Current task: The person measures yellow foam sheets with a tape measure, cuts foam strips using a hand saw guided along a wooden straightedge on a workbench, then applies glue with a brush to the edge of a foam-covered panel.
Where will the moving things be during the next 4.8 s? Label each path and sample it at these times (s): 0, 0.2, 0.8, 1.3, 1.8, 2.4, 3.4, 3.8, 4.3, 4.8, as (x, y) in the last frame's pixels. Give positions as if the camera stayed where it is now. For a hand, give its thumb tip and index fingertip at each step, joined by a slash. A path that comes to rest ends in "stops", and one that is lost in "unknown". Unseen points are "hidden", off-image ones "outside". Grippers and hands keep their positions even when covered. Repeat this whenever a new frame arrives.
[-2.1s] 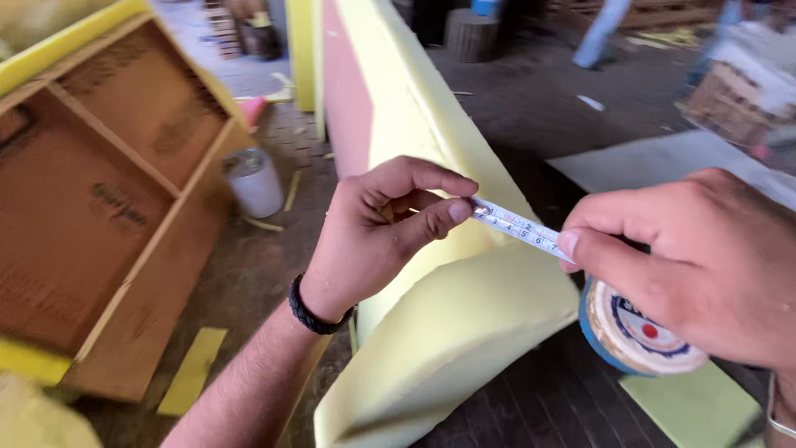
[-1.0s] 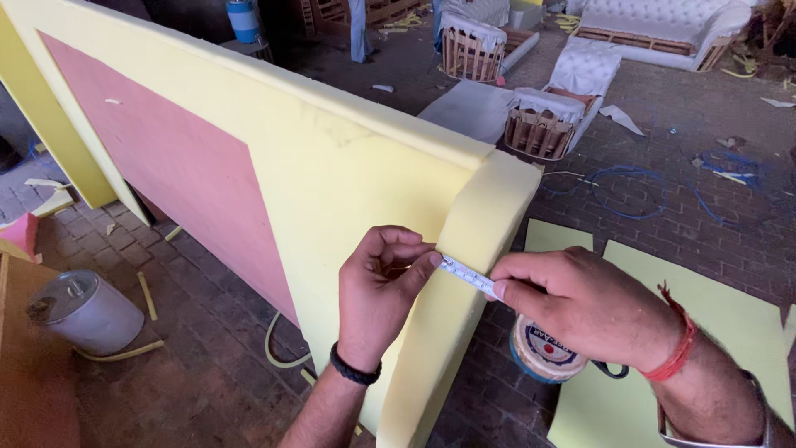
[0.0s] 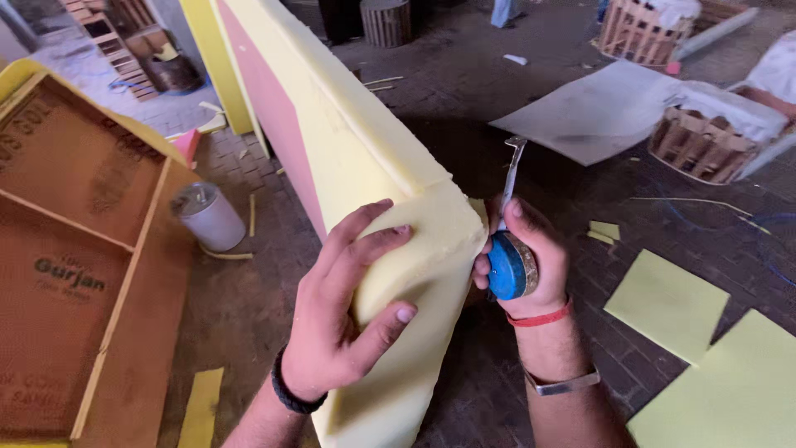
blue tape measure: (510, 265) (498, 261) (471, 264) (486, 257) (454, 200) (443, 214) (379, 266) (380, 253) (430, 245) outside
left hand: (410, 308)/(399, 235) (400, 299)/(389, 231) (408, 280)/(390, 213) (481, 225)/(451, 175) (424, 209)/(392, 167) (419, 236)/(410, 211) (308, 179)/(293, 183) (322, 176)/(308, 182) (378, 174)/(373, 171) outside
right hand: (524, 203)/(500, 226) (505, 200)/(480, 220) (459, 214)/(457, 202) (475, 209)/(478, 200) (423, 181)/(418, 165) (446, 171)/(375, 144) (320, 273)/(318, 294) (326, 254)/(322, 274) (374, 251)/(369, 275) outside

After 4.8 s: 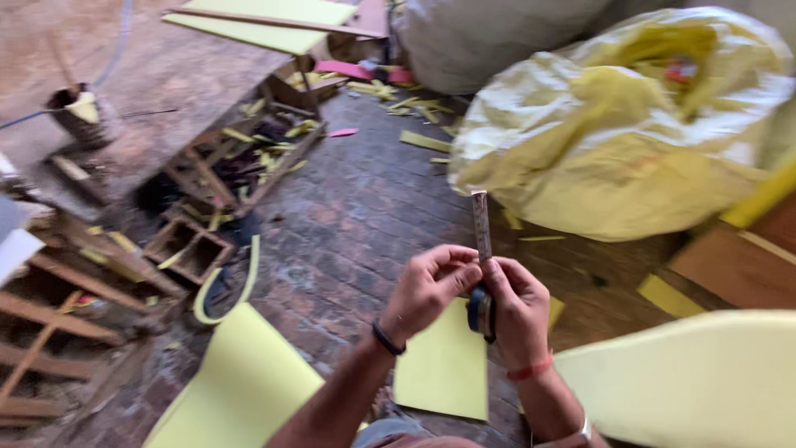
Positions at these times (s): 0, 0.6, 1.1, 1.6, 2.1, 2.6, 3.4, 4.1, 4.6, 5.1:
blue tape measure: (480, 311) (313, 181) (279, 85) (259, 61) (241, 50) (228, 58) (202, 85) (171, 139) (181, 173) (218, 222)
long wooden straightedge: (280, 22) (280, 22) (280, 22) (280, 22) (280, 22) (232, 20) outside stops
thin metal hand saw blade: (149, 112) (149, 112) (149, 112) (149, 112) (149, 112) (149, 112) (149, 112) (109, 119) (125, 140) (146, 188)
left hand: (471, 263)/(475, 249) (315, 169)/(320, 174) (276, 76)/(279, 80) (260, 51)/(262, 57) (240, 41)/(243, 47) (223, 51)/(224, 57) (193, 75)/(197, 82) (163, 133)/(165, 140) (170, 169)/(176, 176) (205, 220)/(209, 228)
right hand: (491, 264)/(479, 263) (319, 139)/(313, 141) (280, 70)/(280, 73) (278, 37)/(277, 39) (278, 39)/(279, 38) (263, 52)/(267, 46) (238, 78)/(235, 75) (154, 132)/(150, 133) (163, 153)/(168, 160) (201, 209)/(195, 210)

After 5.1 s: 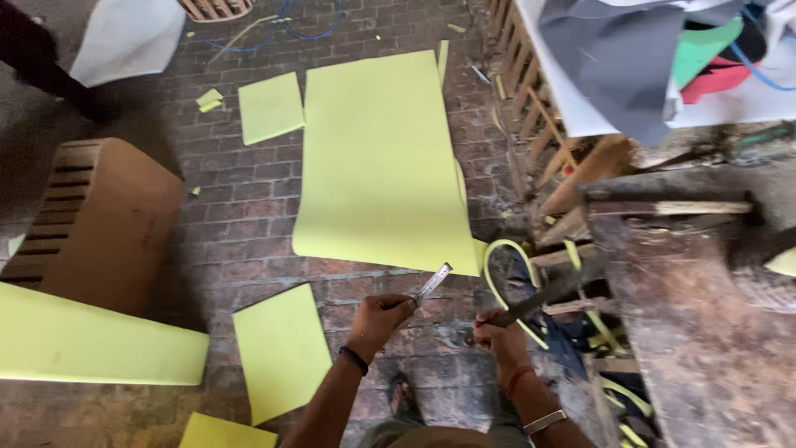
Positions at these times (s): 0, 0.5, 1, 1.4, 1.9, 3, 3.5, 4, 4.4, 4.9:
blue tape measure: (402, 315) (401, 312) (484, 362) outside outside outside outside outside outside outside
thin metal hand saw blade: (541, 299) (481, 281) (633, 361) outside outside outside outside outside outside outside
left hand: (410, 304)/(411, 304) (407, 301)/(411, 300) (500, 332)/(510, 337) outside outside outside outside outside outside outside
right hand: (478, 329)/(481, 321) (478, 350)/(469, 338) (596, 410)/(585, 397) outside outside outside outside outside outside outside

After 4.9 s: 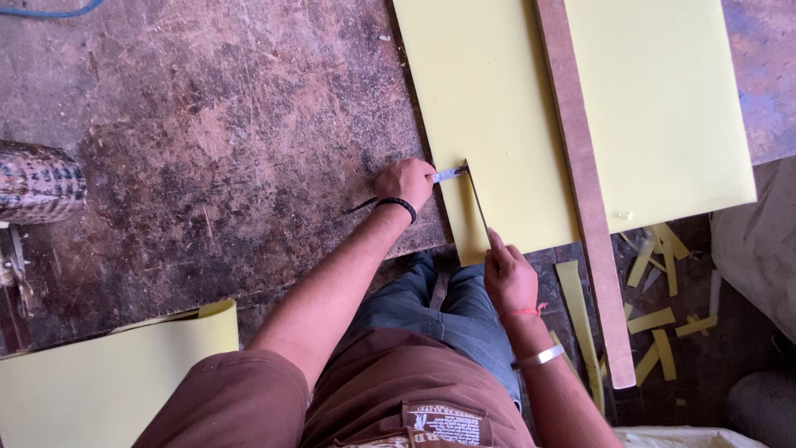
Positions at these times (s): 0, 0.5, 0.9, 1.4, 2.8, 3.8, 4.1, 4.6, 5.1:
blue tape measure: (423, 180) (420, 181) (386, 77) outside outside outside outside outside (302, 21)
long wooden straightedge: (577, 143) (577, 143) (577, 143) (577, 143) (577, 143) (577, 143) (577, 143) outside outside
thin metal hand saw blade: (479, 208) (488, 223) (502, 89) (462, 11) outside outside outside (540, 60) (419, 57)
left hand: (429, 176)/(431, 174) (427, 176)/(430, 174) (391, 78)/(395, 75) outside outside outside outside (349, 31)/(338, 11) (431, 42)/(406, 6)
right hand: (488, 253)/(488, 230) (501, 269)/(502, 247) (506, 149)/(512, 126) (468, 67)/(474, 48) (438, 32)/(440, 10) (437, 21)/outside (475, 45)/(474, 30) (549, 94)/(575, 72) (432, 99)/(457, 72)

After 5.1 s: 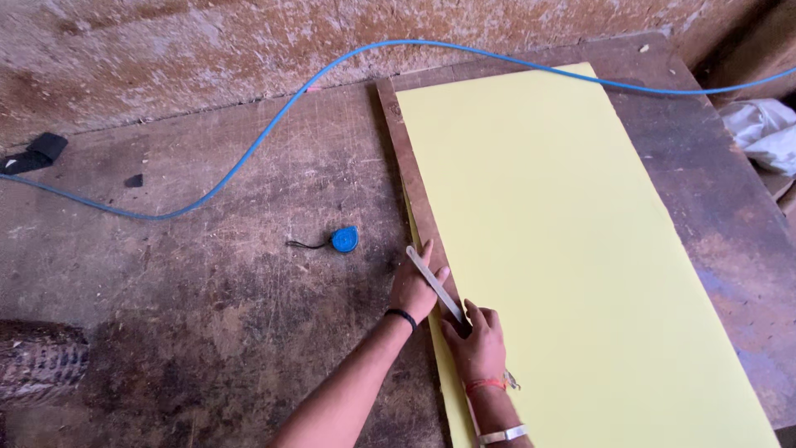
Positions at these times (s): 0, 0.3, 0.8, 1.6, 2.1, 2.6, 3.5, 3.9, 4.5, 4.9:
long wooden straightedge: (429, 243) (436, 264) (429, 267) (433, 336) (436, 336) (435, 328) (420, 232) (417, 210) (417, 205) (418, 212)
thin metal hand saw blade: (437, 286) (454, 361) (425, 365) outside outside (473, 445) (456, 180) (420, 126) (410, 116) (409, 125)
left hand: (446, 272)/(427, 240) (456, 277)/(428, 231) (442, 274)/(419, 230) (437, 274)/(419, 233) (438, 269)/(419, 229) (439, 266)/(421, 232) (421, 259)/(407, 194) (423, 264)/(411, 217) (426, 264)/(409, 197) (425, 262)/(413, 220)
right hand: (446, 324)/(469, 302) (467, 409)/(489, 375) (442, 405)/(466, 377) outside outside outside (453, 244)/(450, 242) (436, 165)/(443, 154) (419, 156)/(418, 139) (418, 164)/(415, 145)

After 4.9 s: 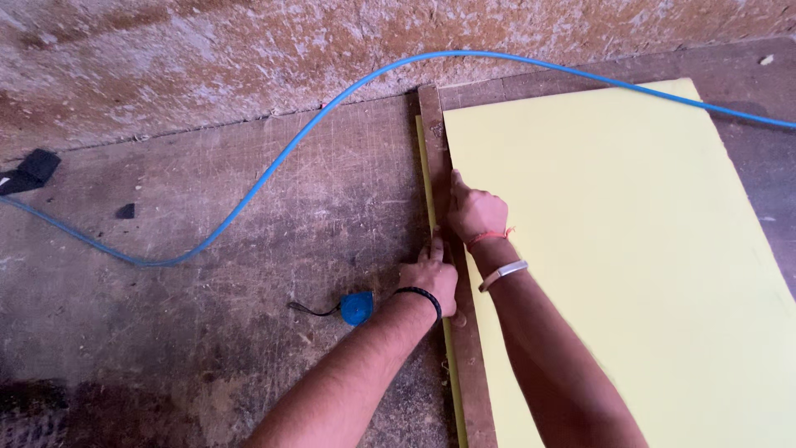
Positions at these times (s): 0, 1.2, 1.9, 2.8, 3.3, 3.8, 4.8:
blue tape measure: (357, 307) (357, 307) (357, 307) (357, 307) (357, 307) (357, 307) (377, 312)
long wooden straightedge: (453, 261) (469, 374) outside outside outside (645, 398) outside
thin metal hand saw blade: (448, 149) (492, 416) outside outside outside outside (573, 409)
large yellow foam sheet: (616, 268) (616, 268) (616, 268) (616, 268) (616, 268) (623, 363) (653, 399)
narrow yellow foam strip: hidden hidden hidden hidden hidden (474, 392) (389, 394)
left hand: (458, 328)/(446, 269) (466, 420)/(464, 358) outside/(470, 372) outside/(465, 369) (471, 441)/(473, 384) (490, 397)/(475, 385) (389, 317)/(384, 288)
right hand: (455, 198)/(453, 173) outside/(500, 446) outside outside outside outside outside

